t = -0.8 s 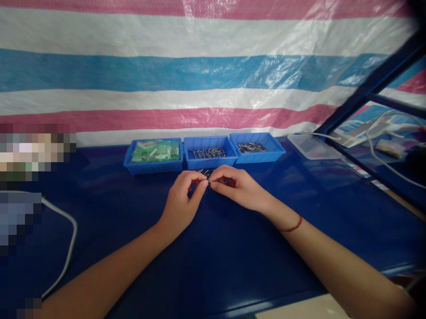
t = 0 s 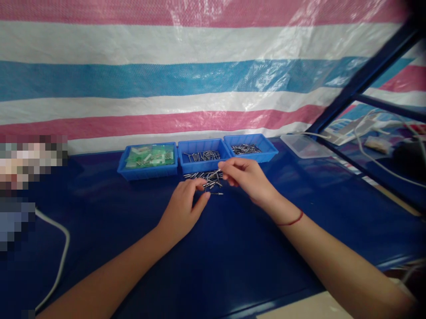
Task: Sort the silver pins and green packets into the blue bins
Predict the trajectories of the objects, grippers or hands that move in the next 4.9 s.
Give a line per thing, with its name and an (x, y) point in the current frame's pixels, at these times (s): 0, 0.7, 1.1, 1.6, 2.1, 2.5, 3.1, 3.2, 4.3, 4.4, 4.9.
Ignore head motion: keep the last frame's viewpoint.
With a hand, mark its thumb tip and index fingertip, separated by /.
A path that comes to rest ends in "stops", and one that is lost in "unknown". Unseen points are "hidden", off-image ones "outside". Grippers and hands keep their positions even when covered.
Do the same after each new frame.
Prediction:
silver pin: (216, 193) (216, 193) (216, 193) (216, 203) (207, 187) (204, 186) (205, 185) (206, 184) (252, 150) hidden hidden
left hand: (207, 194)/(208, 185) (214, 206)/(219, 198) (209, 201)/(212, 196) (210, 202)/(211, 199) (204, 192)/(206, 192) (202, 188)/(199, 182) (201, 188)/(201, 186) (201, 188)/(201, 186) (194, 187)/(196, 182) (194, 186)/(193, 179) (187, 185)/(190, 182)
right hand: (220, 164)/(224, 176) (254, 149)/(252, 147) (238, 156)/(234, 157) (223, 168)/(219, 170) (212, 191)/(207, 195) (206, 193)/(201, 193) (208, 190)/(204, 192) (209, 189)/(206, 189) (257, 147)/(255, 146) (249, 151)/(246, 150) (210, 188)/(203, 189)

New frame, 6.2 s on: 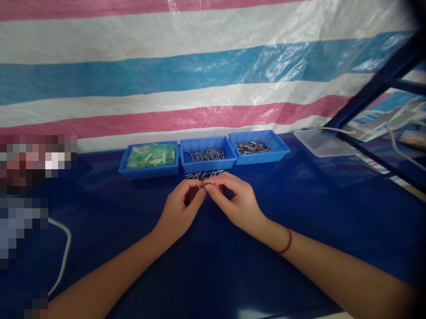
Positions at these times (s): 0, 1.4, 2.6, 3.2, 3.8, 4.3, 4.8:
silver pin: hidden (209, 190) (204, 185) (210, 176) hidden hidden hidden
silver pin: hidden hidden (206, 202) (206, 202) (208, 195) (205, 189) (204, 187)
right hand: (209, 188)/(204, 189) (232, 162)/(225, 165) (208, 191)/(204, 192) (219, 172)/(219, 184) (231, 160)/(227, 163) (208, 194)/(206, 195) (208, 193)/(204, 192)

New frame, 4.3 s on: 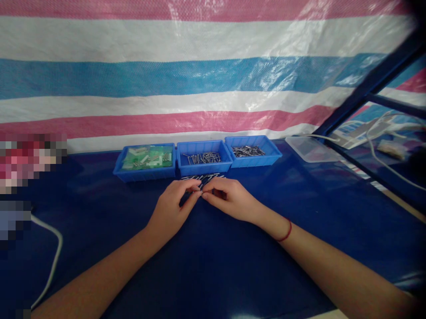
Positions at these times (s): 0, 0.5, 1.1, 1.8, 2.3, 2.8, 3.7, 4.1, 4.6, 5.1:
silver pin: (202, 191) (201, 190) (201, 187) (256, 146) hidden hidden hidden hidden hidden hidden
silver pin: hidden hidden hidden hidden (208, 198) (201, 191) (202, 190) (217, 161) hidden hidden
left hand: (198, 194)/(200, 185) (197, 192)/(199, 191) (195, 190)/(197, 190) (202, 201)/(208, 195) (201, 198)/(201, 198) (195, 190)/(198, 191) (201, 196)/(200, 194) (197, 193)/(195, 182) (193, 195)/(192, 194) (194, 193)/(195, 194)
right hand: (205, 197)/(203, 198) (205, 196)/(201, 195) (208, 191)/(207, 190) (257, 144)/(253, 149) (231, 161)/(226, 168) (207, 192)/(203, 191) (208, 191)/(204, 190) (223, 170)/(219, 172) (230, 165)/(224, 173) (208, 194)/(204, 192)

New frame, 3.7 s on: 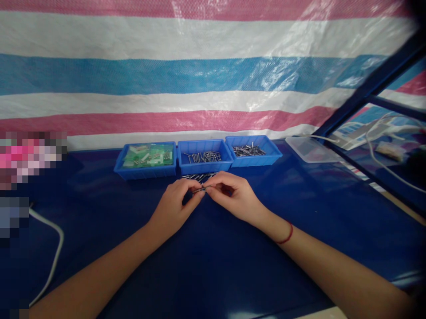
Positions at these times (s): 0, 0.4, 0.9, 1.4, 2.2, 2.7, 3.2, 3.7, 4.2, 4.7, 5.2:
silver pin: (202, 188) (218, 160) hidden hidden hidden hidden hidden hidden hidden hidden hidden
silver pin: hidden (204, 191) (204, 191) (202, 188) (203, 191) (204, 190) (205, 187) (247, 151) hidden hidden hidden
left hand: (202, 194)/(200, 193) (197, 191)/(195, 180) (194, 193)/(193, 192) (195, 191)/(195, 193) (200, 192)/(200, 193) (200, 193)/(202, 192) (197, 190)/(200, 189) (192, 189)/(194, 181) (192, 192)/(191, 191) (191, 186)/(196, 183) (197, 190)/(202, 189)
right hand: (209, 190)/(204, 188) (224, 168)/(220, 170) (230, 164)/(224, 172) (208, 192)/(205, 190) (205, 196)/(202, 197) (207, 194)/(202, 195) (211, 188)/(207, 191) (256, 143)/(247, 151) (223, 168)/(219, 174) (212, 188)/(207, 188) (207, 188)/(204, 186)

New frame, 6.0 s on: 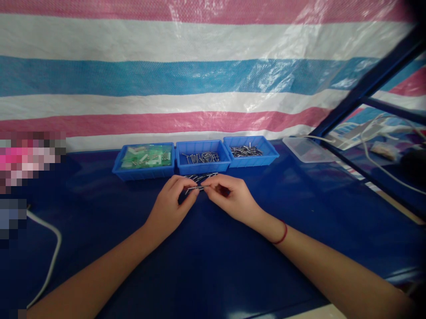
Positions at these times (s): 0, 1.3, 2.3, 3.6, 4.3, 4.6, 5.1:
right hand: (208, 190)/(202, 188) (214, 179)/(210, 179) (206, 190)/(203, 191) (218, 175)/(215, 177) (213, 184)/(207, 185) stops

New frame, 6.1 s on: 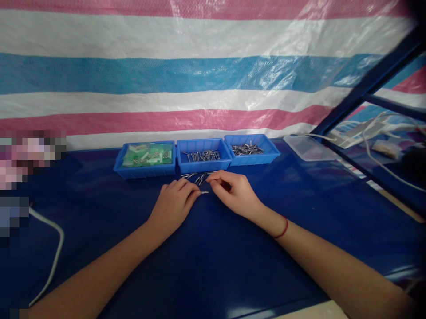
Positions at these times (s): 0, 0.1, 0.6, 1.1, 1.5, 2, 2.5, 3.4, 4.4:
silver pin: (202, 197) (202, 197) (202, 197) (202, 197) (202, 197) (202, 197) (202, 197) (202, 190) (200, 186)
left hand: (198, 193)/(197, 196) (198, 192)/(197, 194) (198, 189)/(198, 187) (198, 188)/(198, 189) (198, 189)/(198, 188) (198, 188)/(199, 187) (200, 191)/(202, 192) (197, 191)/(198, 194) (197, 188)/(198, 187)
right hand: (214, 184)/(207, 185) (211, 186)/(206, 188) (205, 194)/(202, 198) (207, 192)/(204, 196) (208, 190)/(205, 193) (209, 190)/(208, 192) (210, 191)/(210, 197) (215, 179)/(213, 180) (206, 193)/(203, 196)

